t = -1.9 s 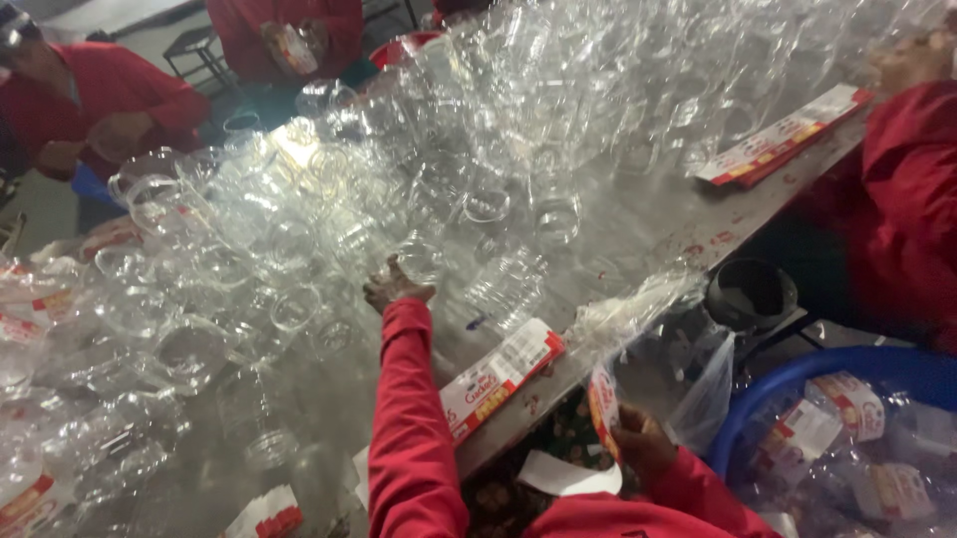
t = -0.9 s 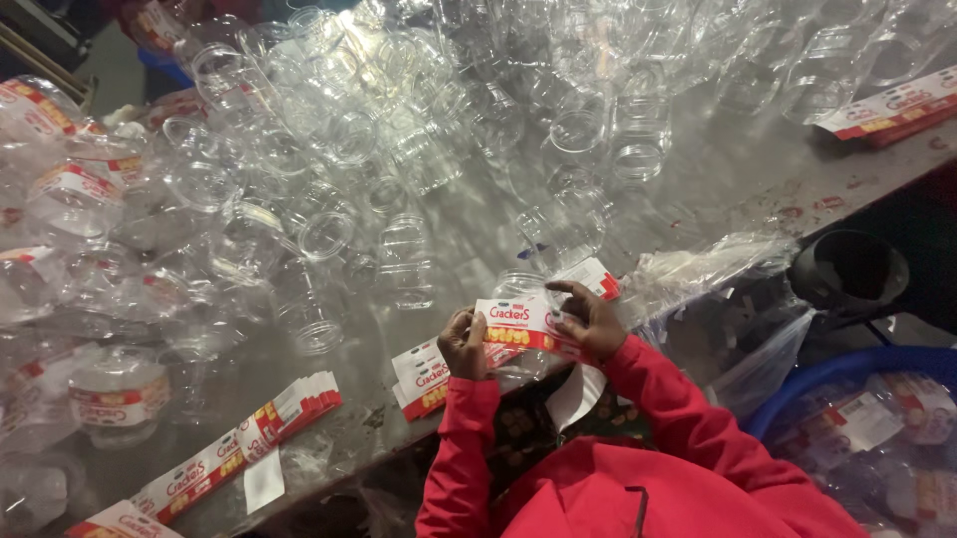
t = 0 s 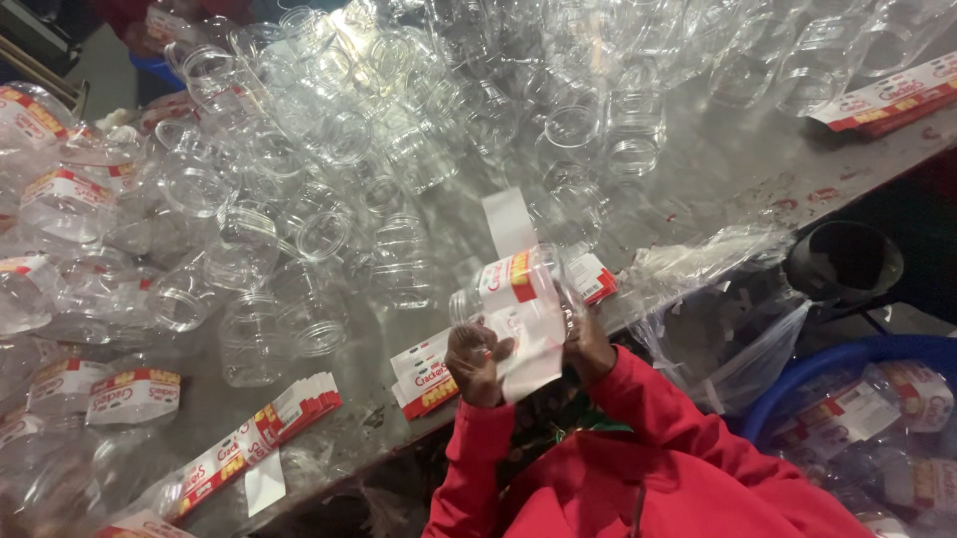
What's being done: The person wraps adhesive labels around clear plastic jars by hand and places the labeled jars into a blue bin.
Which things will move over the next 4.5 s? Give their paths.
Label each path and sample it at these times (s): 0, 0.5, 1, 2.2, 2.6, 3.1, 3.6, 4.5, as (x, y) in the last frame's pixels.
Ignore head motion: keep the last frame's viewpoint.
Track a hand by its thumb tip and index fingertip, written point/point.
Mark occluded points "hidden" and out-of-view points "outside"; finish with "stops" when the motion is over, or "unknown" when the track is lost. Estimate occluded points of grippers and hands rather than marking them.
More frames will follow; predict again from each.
clear plastic jar: (513, 299) (536, 316) (584, 323) hidden hidden hidden hidden hidden
red and white Crackers label: (516, 287) (541, 299) (592, 314) hidden hidden hidden hidden hidden
red and white Crackers label: hidden hidden hidden (601, 395) (593, 415) (581, 420) (565, 400) (571, 394)
left hand: (507, 347)/(486, 339) (538, 349)/(517, 352) (575, 354)/(535, 312) (604, 405)/(591, 386) (585, 389)/(586, 390) (586, 404)/(585, 400) (562, 391)/(561, 389) (568, 384)/(575, 370)
right hand: (537, 341)/(540, 272) (569, 318)/(580, 309) (605, 347)/(636, 278) (601, 378)/(599, 361) (595, 399)/(589, 380) (577, 423)/(565, 374) (629, 356)/(610, 348) (669, 333)/(674, 333)

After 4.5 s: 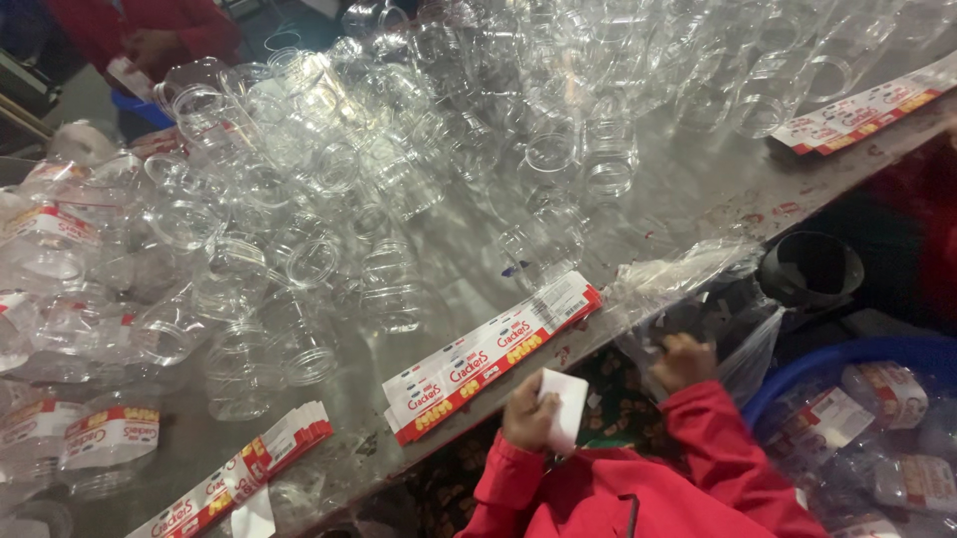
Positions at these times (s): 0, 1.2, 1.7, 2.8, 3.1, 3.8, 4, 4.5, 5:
clear plastic jar: (392, 287) (392, 287) (392, 287) (392, 287) (392, 287) (392, 287) (392, 287) (395, 279) (506, 335)
red and white Crackers label: (562, 409) (559, 412) (581, 425) (559, 434) (570, 425) (549, 405) (546, 408) (598, 367) (517, 350)
left hand: (559, 400)/(566, 385) (553, 398)/(558, 393) (572, 412)/(569, 417) (537, 444)/(541, 437) (569, 431)/(560, 432) (252, 335)/(189, 308) (262, 371)/(203, 320) (412, 298)/(374, 257) (487, 339)/(482, 344)
right hand: (653, 346)/(658, 347) (636, 367)/(638, 361) (598, 412)/(596, 410) (591, 428)/(583, 402) (575, 416)/(571, 402) (644, 361)/(637, 354) (645, 351)/(632, 344) (603, 366)/(592, 354) (539, 353)/(534, 325)

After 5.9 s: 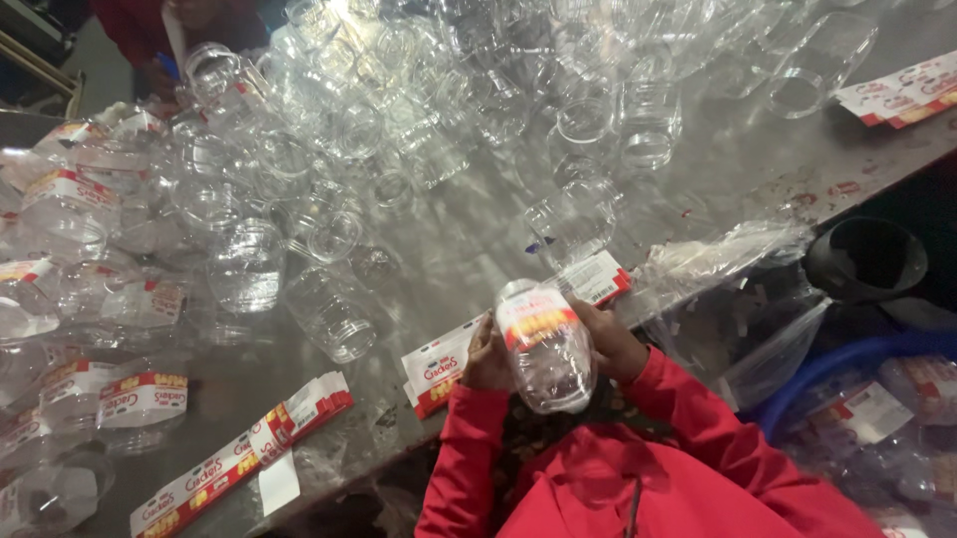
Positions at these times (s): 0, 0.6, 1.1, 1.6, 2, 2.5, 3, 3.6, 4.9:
clear plastic jar: (544, 347) (554, 298) (610, 334) (894, 480) stops
red and white Crackers label: (537, 318) (561, 290) (624, 327) (896, 491) stops
red and white Crackers label: hidden hidden hidden hidden hidden (538, 309) (582, 272) (561, 367) (493, 379)
left hand: (503, 332)/(512, 298) (546, 343)/(522, 346) (601, 365)/(583, 364) (539, 339)/(528, 312) (529, 341)/(532, 335) (534, 339)/(532, 334) (529, 331)/(524, 325) (544, 372)/(541, 366) (415, 352)/(409, 337)
right hand: (559, 351)/(551, 302) (574, 335)/(591, 293) (653, 333)/(636, 269) (686, 349)/(672, 320) (556, 310)/(547, 289) (579, 322)/(567, 307) (619, 235)/(618, 237) (609, 354)/(586, 337) (591, 389)/(590, 385)

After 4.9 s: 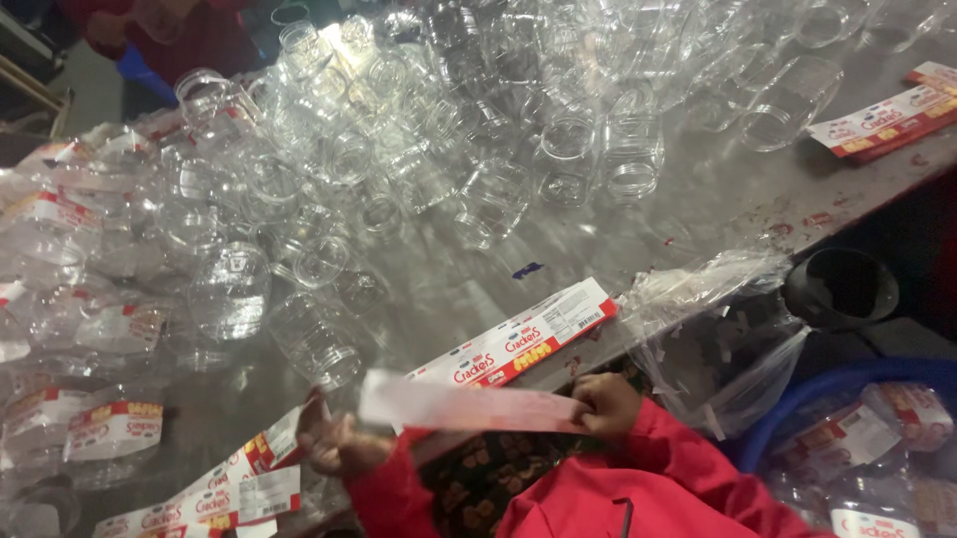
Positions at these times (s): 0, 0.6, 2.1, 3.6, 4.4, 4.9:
clear plastic jar: (492, 202) (492, 202) (492, 202) (553, 336) (571, 346) (569, 310)
red and white Crackers label: (478, 407) (567, 426) (597, 367) (553, 338) (572, 321) (578, 303)
left hand: (400, 379)/(394, 364) (581, 440)/(567, 437) (562, 255)/(564, 246) (516, 343)/(519, 357) (530, 341)/(521, 314) (558, 355)/(537, 357)
right hand: (577, 416)/(576, 412) (585, 424)/(591, 414) (611, 378)/(597, 357) (585, 337)/(574, 299) (569, 354)/(569, 332) (593, 348)/(627, 280)

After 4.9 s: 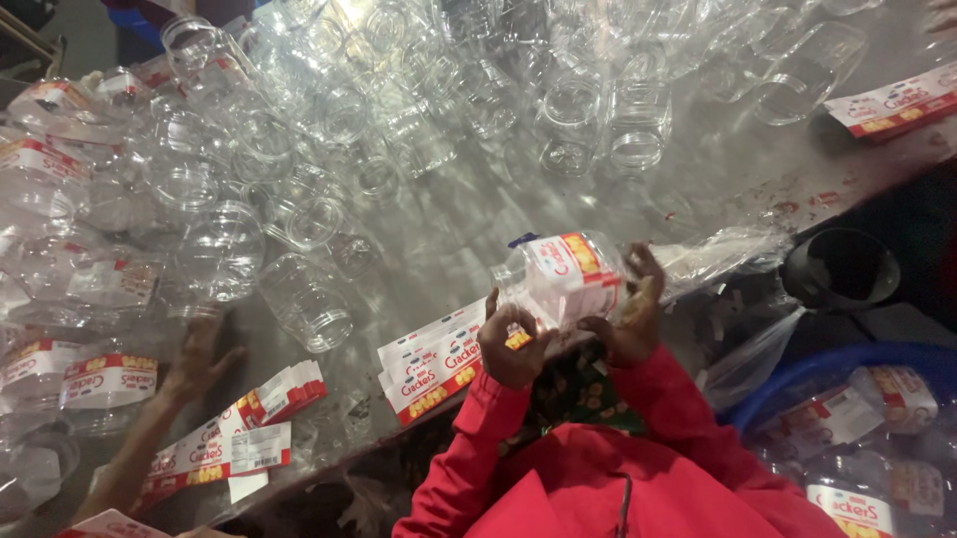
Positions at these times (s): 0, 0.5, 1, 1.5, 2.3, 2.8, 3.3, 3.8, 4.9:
clear plastic jar: (562, 281) (561, 290) (617, 325) hidden hidden hidden hidden hidden hidden
red and white Crackers label: (571, 275) (572, 279) (626, 317) hidden hidden hidden hidden hidden hidden
red and white Crackers label: hidden hidden hidden hidden (530, 293) (528, 378) (547, 387) (548, 408) (523, 358)
stack of red and white Crackers labels: (476, 341) (476, 341) (476, 341) (492, 319) stops
left hand: (548, 326)/(527, 327) (554, 333)/(541, 334) (590, 359)/(580, 357) (511, 330)/(496, 294) (501, 317)/(497, 307) (507, 374)/(490, 345) (544, 379)/(549, 373) (546, 381)/(549, 376) (530, 365)/(532, 345)
right hand: (583, 321)/(623, 253) (587, 310)/(598, 314) (632, 319)/(648, 260) (705, 380)/(699, 337) (561, 268)/(562, 269) (584, 350)/(565, 339) (556, 367)/(552, 355) (550, 387)/(545, 356) (570, 373)/(559, 354)

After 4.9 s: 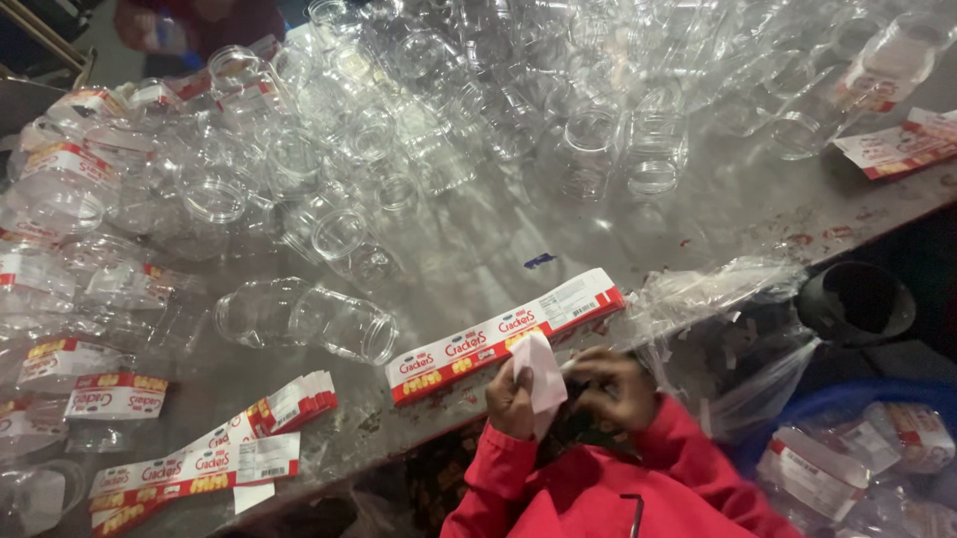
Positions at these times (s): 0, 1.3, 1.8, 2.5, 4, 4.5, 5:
clear plastic jar: (345, 326) (345, 326) (345, 326) (350, 304) (561, 352) (545, 319) (569, 346)
red and white Crackers label: (540, 377) (577, 430) (560, 410) (630, 378) (557, 323) (548, 312) (582, 336)
left hand: (547, 383)/(549, 364) (574, 410)/(574, 413) (561, 397)/(567, 398) (360, 322)/(346, 271) (519, 352)/(505, 323) (537, 368)/(515, 362) (561, 382)/(542, 380)
right hand: (588, 393)/(577, 373) (583, 404)/(583, 398) (656, 378)/(657, 355) (643, 372)/(630, 352) (551, 353)/(537, 331) (574, 358)/(589, 293) (594, 339)/(612, 328)

